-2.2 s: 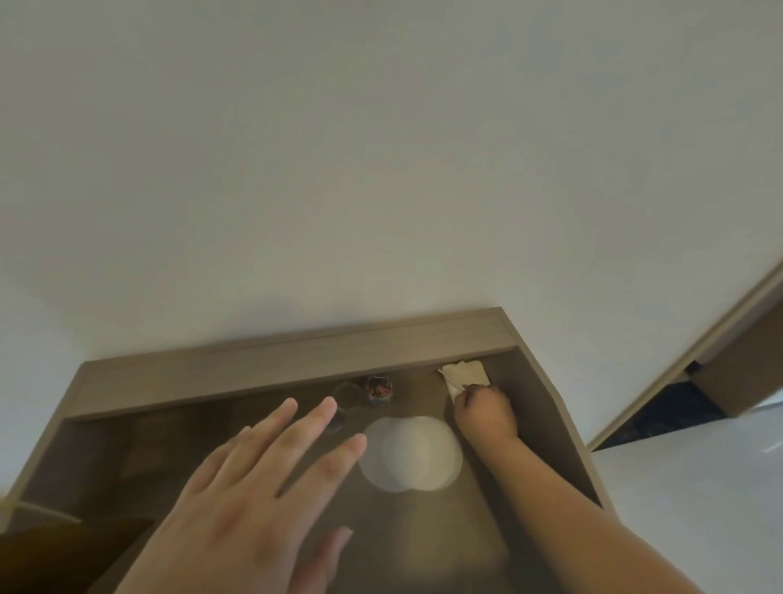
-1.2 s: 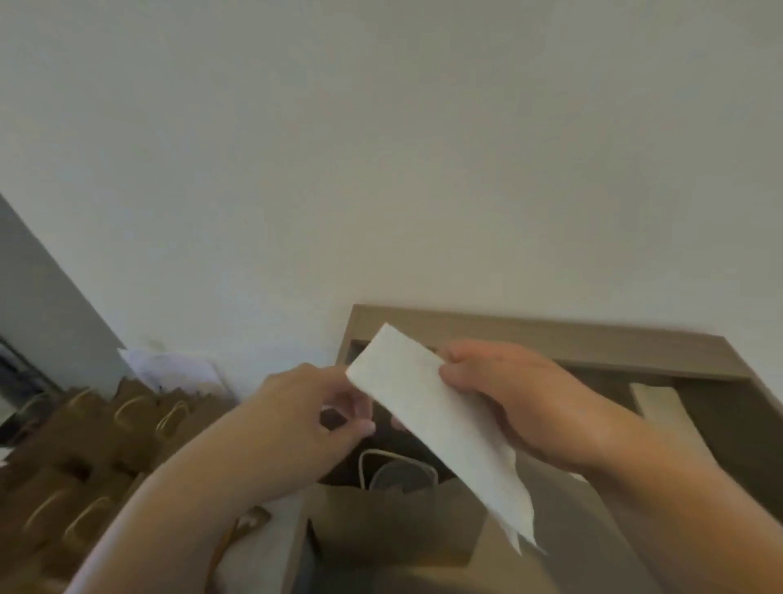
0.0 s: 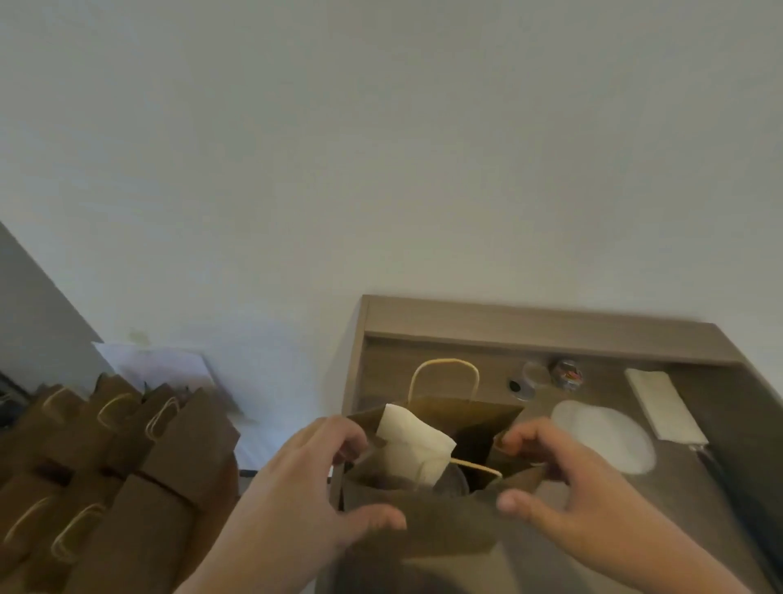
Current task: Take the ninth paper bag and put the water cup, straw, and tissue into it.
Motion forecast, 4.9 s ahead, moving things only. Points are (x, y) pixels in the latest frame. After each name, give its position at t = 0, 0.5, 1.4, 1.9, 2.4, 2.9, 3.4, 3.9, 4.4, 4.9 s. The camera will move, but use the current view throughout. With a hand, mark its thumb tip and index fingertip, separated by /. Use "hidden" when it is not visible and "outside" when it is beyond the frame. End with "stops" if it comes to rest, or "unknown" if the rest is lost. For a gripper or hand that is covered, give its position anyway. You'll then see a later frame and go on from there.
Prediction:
brown paper bag with handles: (434, 514) (435, 507) (437, 507) (449, 501) (445, 495) (461, 498) (550, 496) (558, 481) (534, 483) (534, 488)
left hand: (405, 513)/(371, 451) (387, 425)/(399, 434) (392, 488)/(355, 435) (410, 482)/(396, 473) (399, 461)/(412, 448) (442, 461)/(432, 451) (516, 473)/(510, 449) (521, 457)/(518, 430) (492, 463)/(498, 436) (501, 457)/(490, 442)
right hand: (512, 505)/(498, 455) (420, 422)/(437, 427) (565, 370)/(538, 409) (494, 475)/(491, 469) (495, 459)/(486, 395) (495, 459)/(505, 459) (580, 467)/(569, 456) (571, 379)/(568, 388) (560, 361)/(568, 376) (594, 370)/(592, 379)

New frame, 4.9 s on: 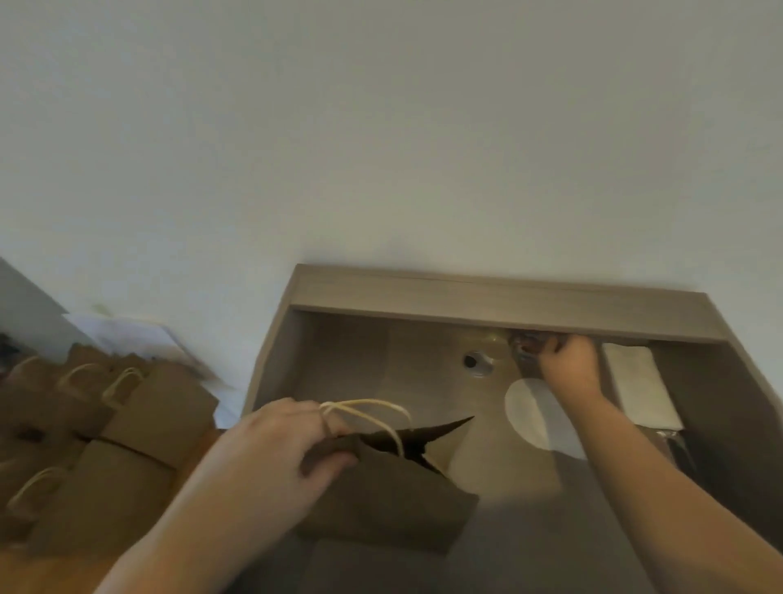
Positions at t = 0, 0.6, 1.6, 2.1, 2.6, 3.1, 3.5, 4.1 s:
brown paper bag with handles: (382, 496) (332, 535) outside stops
green paper clip: hidden (538, 400) (302, 482) (324, 457) (333, 461) (318, 479) (308, 500) hidden
left hand: (357, 457)/(360, 437) (336, 501)/(349, 400) (270, 480)/(299, 510) (306, 485)/(306, 531) (301, 498)/(315, 527) (289, 483)/(296, 490) (277, 497)/(290, 480) (283, 443)/(299, 400)
right hand: (554, 345)/(551, 355) (549, 397)/(539, 409) (304, 486)/(309, 475) (325, 470)/(325, 461) (345, 484)/(327, 462) (333, 475)/(319, 431) (324, 510)/(325, 480) (388, 478)/(401, 449)

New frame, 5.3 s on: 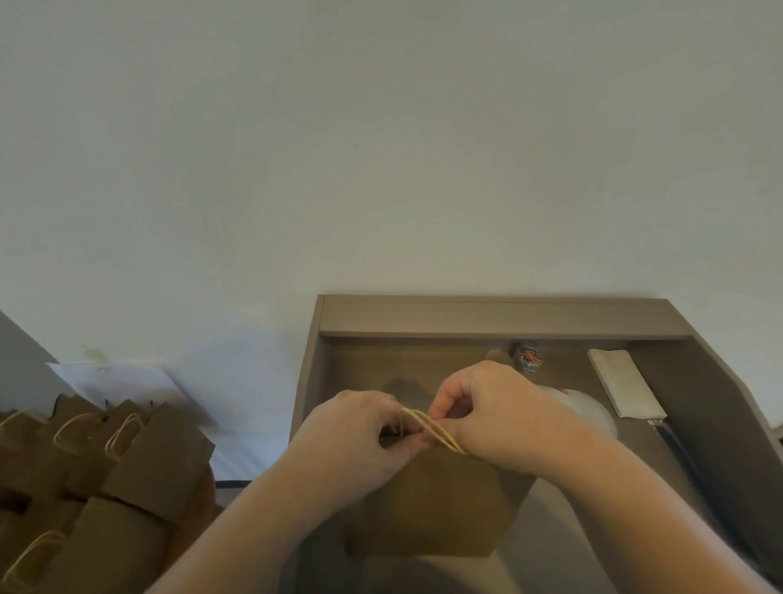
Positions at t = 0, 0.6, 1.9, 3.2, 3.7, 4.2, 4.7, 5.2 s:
brown paper bag with handles: (428, 500) (424, 496) (425, 500) (446, 478) (478, 466) (535, 466) (596, 453) (553, 460)
green paper clip: hidden hidden hidden (422, 432) (448, 432) (483, 424) (534, 406) (500, 415)
stack of round white paper sheets: (585, 412) (585, 412) (585, 412) (585, 412) (585, 412) (575, 417) (593, 417) (627, 416)
left hand: (437, 431)/(419, 435) (436, 430)/(422, 431) (426, 429)/(423, 424) (397, 439)/(404, 434) (414, 466)/(419, 434) (453, 454)/(466, 442) (505, 427)/(515, 413) (493, 454)/(495, 415)
right hand: (418, 428)/(429, 430) (425, 415)/(429, 430) (419, 427)/(425, 442) (477, 461)/(471, 447) (495, 435)/(493, 422) (509, 455)/(498, 424) (555, 451)/(547, 417) (578, 468)/(558, 413)

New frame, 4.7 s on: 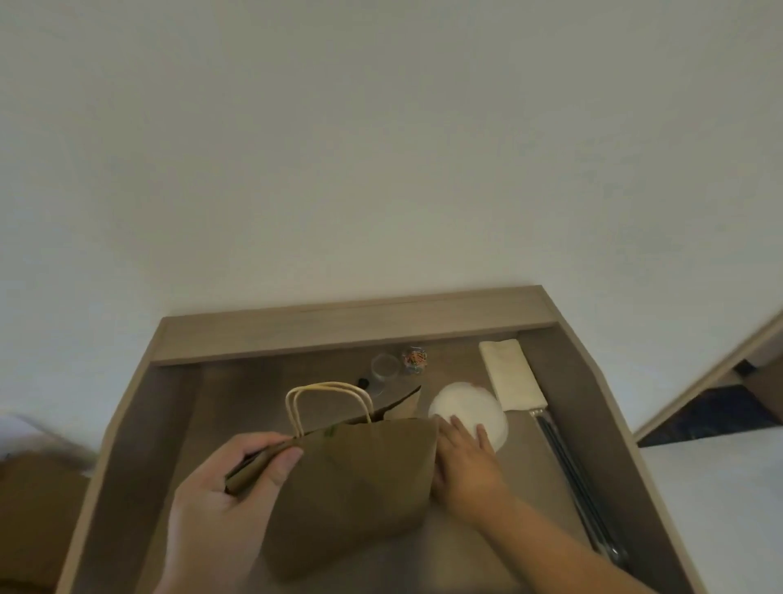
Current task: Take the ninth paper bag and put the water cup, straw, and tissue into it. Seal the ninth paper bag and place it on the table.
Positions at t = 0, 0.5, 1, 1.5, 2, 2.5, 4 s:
brown paper bag with handles: (349, 492) (339, 496) (310, 498) outside hidden outside outside
green paper clip: (330, 432) (318, 441) (287, 453) outside hidden hidden hidden
left hand: (299, 461)/(295, 447) (288, 494)/(280, 451) (231, 510)/(234, 483) unknown
right hand: (428, 458)/(427, 421) (420, 483)/(400, 425) (375, 431)/(389, 427) unknown

